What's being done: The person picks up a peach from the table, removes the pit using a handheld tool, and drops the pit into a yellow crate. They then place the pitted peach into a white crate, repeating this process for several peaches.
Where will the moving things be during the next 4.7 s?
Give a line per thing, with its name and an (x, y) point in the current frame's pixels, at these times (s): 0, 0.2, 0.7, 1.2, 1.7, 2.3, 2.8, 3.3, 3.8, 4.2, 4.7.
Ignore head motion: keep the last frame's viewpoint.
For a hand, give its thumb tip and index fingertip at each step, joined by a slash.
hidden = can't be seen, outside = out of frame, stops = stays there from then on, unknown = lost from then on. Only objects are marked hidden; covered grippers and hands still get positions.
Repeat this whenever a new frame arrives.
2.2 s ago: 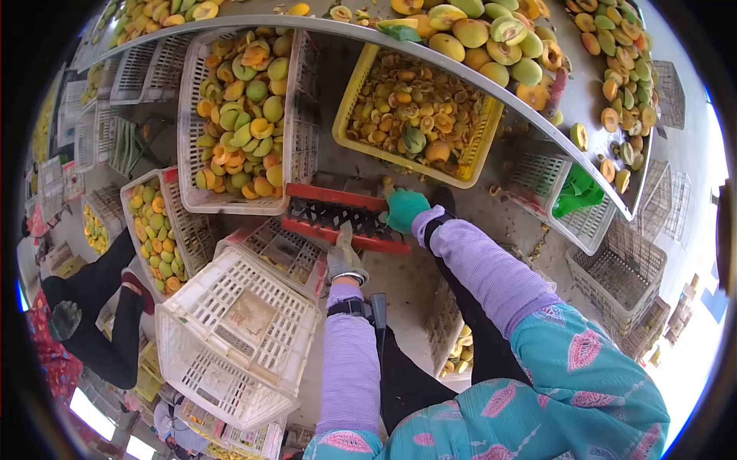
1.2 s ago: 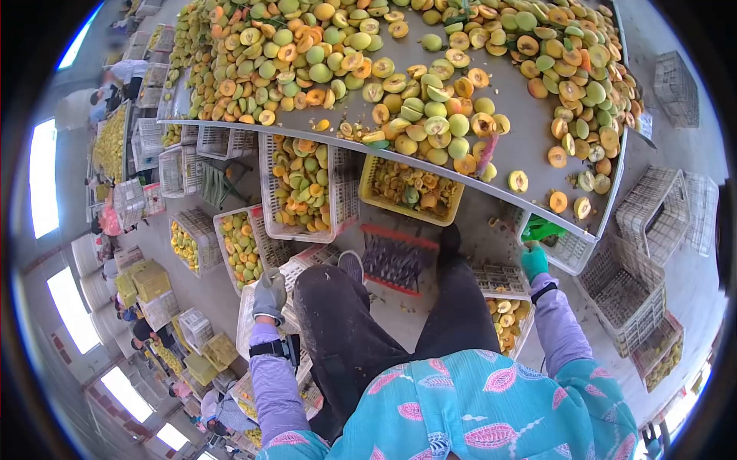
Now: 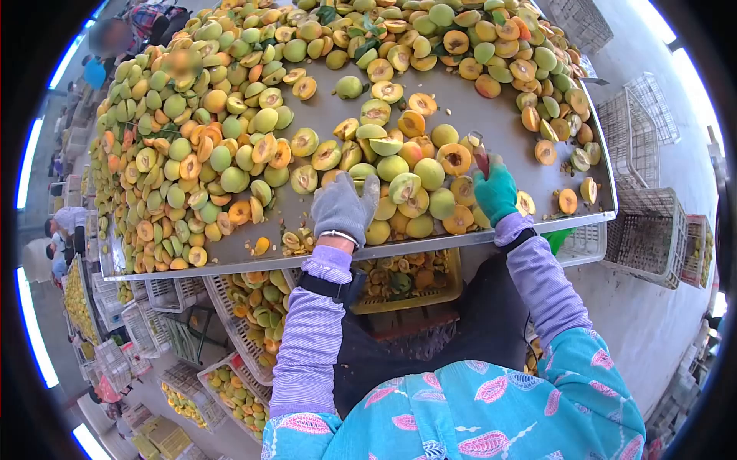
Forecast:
pitting tool with reddish handle and metal loop: (480, 159) (485, 140) (390, 322) (403, 335) (406, 300) (380, 290) (383, 305) (377, 326) (407, 300) (400, 289) (408, 279)
yellow-green peach half: (362, 176) (364, 171) (345, 289) (373, 322) (381, 291) (367, 286) (374, 294) (373, 296) (371, 295) (379, 313) hidden
left hand: (370, 180)/(344, 175) (369, 183)/(346, 172) (335, 292)/(345, 266) (358, 320)/(361, 304) (358, 279)/(380, 261) (352, 269)/(373, 269) (357, 279)/(377, 277) (358, 278)/(381, 280) (371, 294)/(377, 275) (378, 317)/(374, 299) (320, 221)/(315, 210)
right hand: (475, 170)/(486, 158) (478, 155)/(484, 144) (388, 316)/(397, 299) (400, 331)/(397, 313) (405, 300)/(411, 288) (382, 299)/(388, 288) (374, 311)/(382, 299) (366, 332)/(372, 334) (401, 303)/(409, 292) (405, 294)/(410, 281) (395, 285)/(404, 271)

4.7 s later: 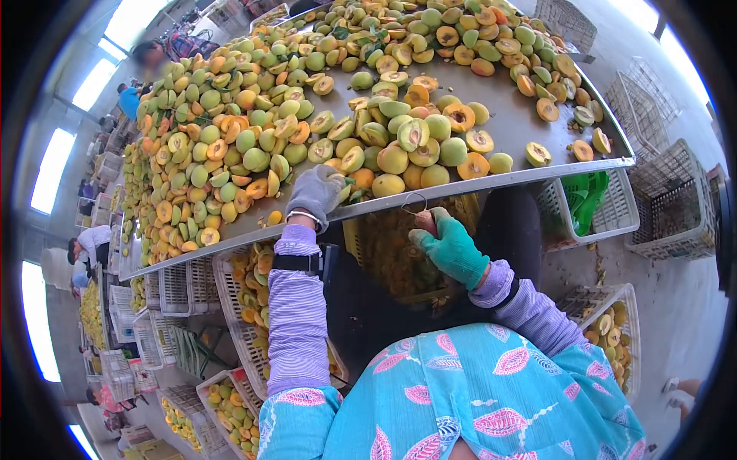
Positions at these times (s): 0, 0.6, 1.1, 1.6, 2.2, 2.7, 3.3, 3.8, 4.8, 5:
pitting tool with reddish handle and metal loop: (425, 220) (442, 193) (412, 240) (410, 247) hidden hidden (392, 238) (389, 257) (411, 252) (428, 238)
yellow peach half with green leaf: (340, 185) (375, 219) (389, 226) (401, 229) hidden hidden (393, 218) (383, 231) (386, 259) (359, 263)
left hand: (333, 176)/(328, 170) (344, 196)/(385, 195) (372, 208)/(386, 201) (376, 205)/(389, 203) (483, 186)/(491, 194) (458, 175)/(471, 186) (369, 188)/(394, 195) (364, 205)/(394, 214) (388, 259)/(384, 236) (361, 262)/(361, 244)
right hand: (412, 233)/(422, 223) (425, 203)/(437, 199) (404, 258)/(419, 246) (400, 255)/(408, 258) (457, 236)/(455, 227) (440, 223)/(425, 222) (388, 237)/(387, 267) (390, 243)/(387, 273) (412, 273)/(418, 260) (424, 250)/(431, 243)

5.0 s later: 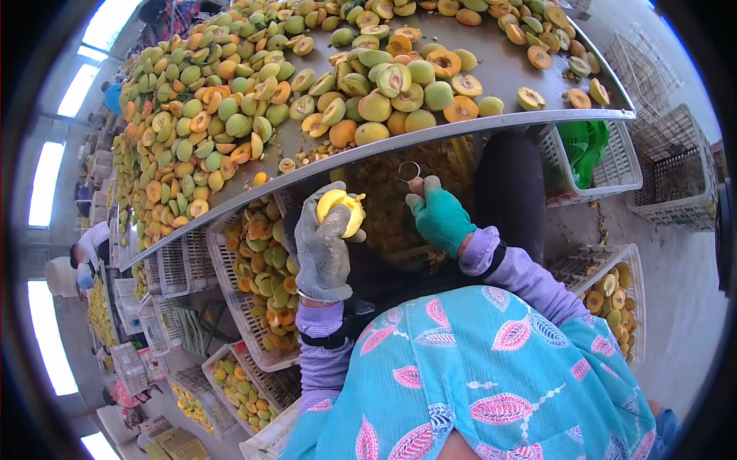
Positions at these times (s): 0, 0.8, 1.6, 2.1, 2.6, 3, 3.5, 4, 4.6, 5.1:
pitting tool with reddish handle and metal loop: (416, 185) (355, 116) (361, 168) (359, 176) (410, 173) (391, 177) (399, 181) (355, 166) (361, 197) (392, 180)
yellow peach half: (334, 112) (319, 121) (343, 150) (350, 155) (350, 166) (361, 182) hidden hidden hidden hidden
yellow-orange peach half: (314, 124) (314, 124) (314, 124) (314, 124) (314, 124) (314, 124) (312, 137) (337, 154) (353, 169) (364, 185)
left hand: (341, 210)/(341, 192) (326, 121)/(317, 112) (331, 129)/(343, 126) (327, 128)/(356, 136) (357, 160)/(349, 145) (366, 183)/(369, 163) (305, 135)/(295, 126) (299, 147)/(331, 129) (325, 147)/(353, 145) (363, 182)/(365, 166)
right hand: (412, 198)/(420, 190) (351, 130)/(360, 120) (350, 179)/(361, 184) (350, 181)/(349, 200) (398, 187)/(406, 189) (395, 188)/(406, 181) (396, 197)/(406, 188) (352, 180)/(363, 174) (364, 186)/(361, 219) (395, 196)/(400, 181)

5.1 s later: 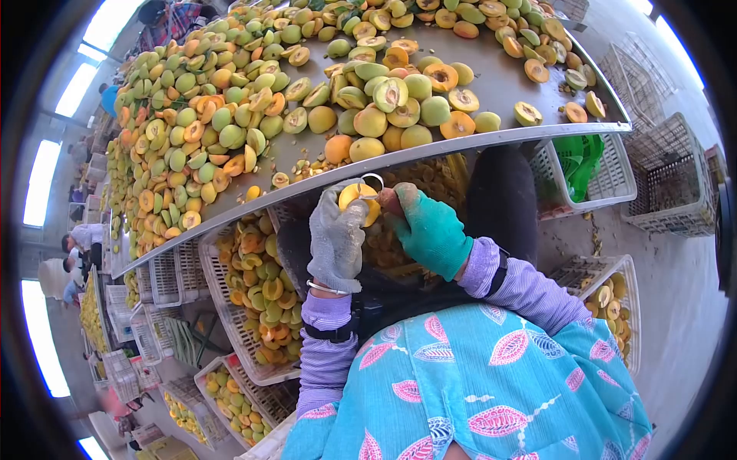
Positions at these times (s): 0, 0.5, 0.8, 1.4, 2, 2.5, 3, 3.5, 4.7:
pitting tool with reddish handle and metal loop: (388, 199) (421, 193) (409, 181) (403, 155) (358, 189) (414, 187) (407, 185) (414, 192) (386, 198)
orange peach half: (339, 148) (339, 148) (335, 143) (306, 142) (344, 169) (342, 176) (343, 214) hidden hidden
yellow peach half: (322, 120) (322, 120) (322, 120) (322, 120) (322, 120) (322, 120) (322, 120) (321, 114) (365, 182)
left hand: (359, 201)/(360, 184) (266, 248)/(249, 234) (334, 140)/(331, 128) (306, 139)/(308, 126) (310, 149)/(336, 149) (351, 174)/(345, 157) (341, 212)/(335, 191) (331, 120)/(311, 112) (330, 162)/(360, 159)
right hand: (390, 215)/(396, 200) (414, 207)/(428, 204) (403, 199)/(414, 199) (397, 169)/(405, 160) (352, 199)/(366, 197) (403, 202)/(417, 191) (403, 201)/(412, 194) (409, 208)/(420, 201) (380, 215)/(395, 206)

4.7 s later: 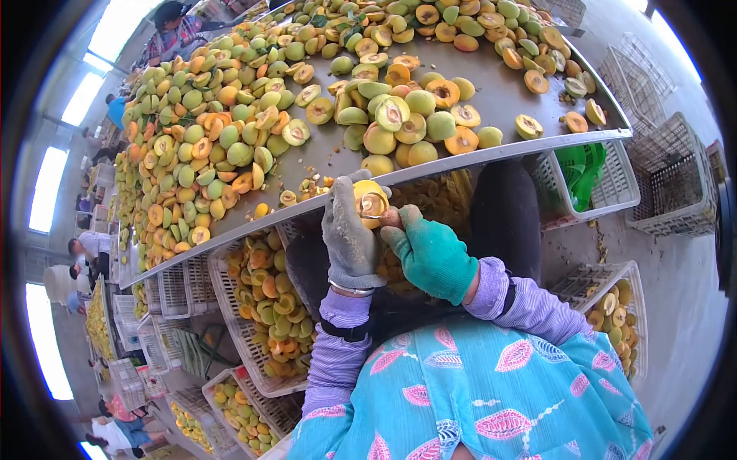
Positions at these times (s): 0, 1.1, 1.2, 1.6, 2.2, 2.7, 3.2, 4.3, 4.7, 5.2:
pitting tool with reddish handle and metal loop: (390, 217) (397, 236) (416, 211) (393, 219) (409, 208) (352, 192) (359, 218) (396, 226) (361, 230) (392, 243)
yellow peach half: (370, 202) (357, 205) (351, 210) (364, 223) hidden hidden hidden hidden hidden hidden
green peach half: (296, 132) (296, 132) (296, 132) (296, 132) (299, 130) (327, 188) (342, 201) (330, 204) (346, 214) hidden
left hand: (336, 183)/(365, 179) (351, 188)/(362, 185) (336, 195)/(349, 190) (366, 222)/(364, 204) (298, 128)/(278, 122) (330, 188)/(326, 173) (312, 185)/(338, 182) (307, 184)/(332, 177) (311, 195)/(341, 183) (253, 292)/(250, 286)
right hand: (385, 233)/(399, 225) (406, 219)/(399, 256) (409, 223)/(406, 244) (398, 233)/(401, 220) (404, 224)/(411, 216) (347, 205)/(364, 201) (352, 230)/(368, 228) (405, 220)/(397, 249) (364, 243)/(373, 229) (387, 264)/(388, 256)

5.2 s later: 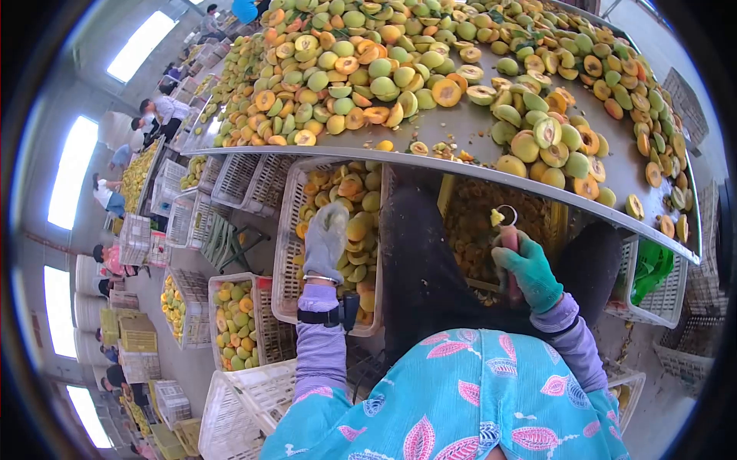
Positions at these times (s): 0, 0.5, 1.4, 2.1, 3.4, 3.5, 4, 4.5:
pitting tool with reddish handle and metal loop: (509, 237) (501, 229) (493, 229) (608, 126) (513, 169) (515, 178) (513, 181) (514, 186)
white crate of pitted peaches: (336, 242) (338, 244) (341, 250) (343, 225) stops
large orange peach half: (446, 93) (446, 93) (446, 93) (446, 93) (483, 140) (482, 152) (508, 161) (515, 171)
left hand: (341, 214)/(337, 208) (327, 320)/(326, 324) (332, 316)/(334, 317) (373, 38)/(357, 40) (495, 140)/(494, 119) (498, 155)/(495, 135) (504, 136)/(511, 141) (517, 140)/(520, 152)
right hand: (497, 252)/(498, 246) (496, 242)/(494, 240) (488, 238)/(497, 236) (599, 130)/(604, 131) (512, 181)/(522, 173) (511, 189)/(518, 181) (506, 189)/(516, 194) (519, 186)/(500, 215)

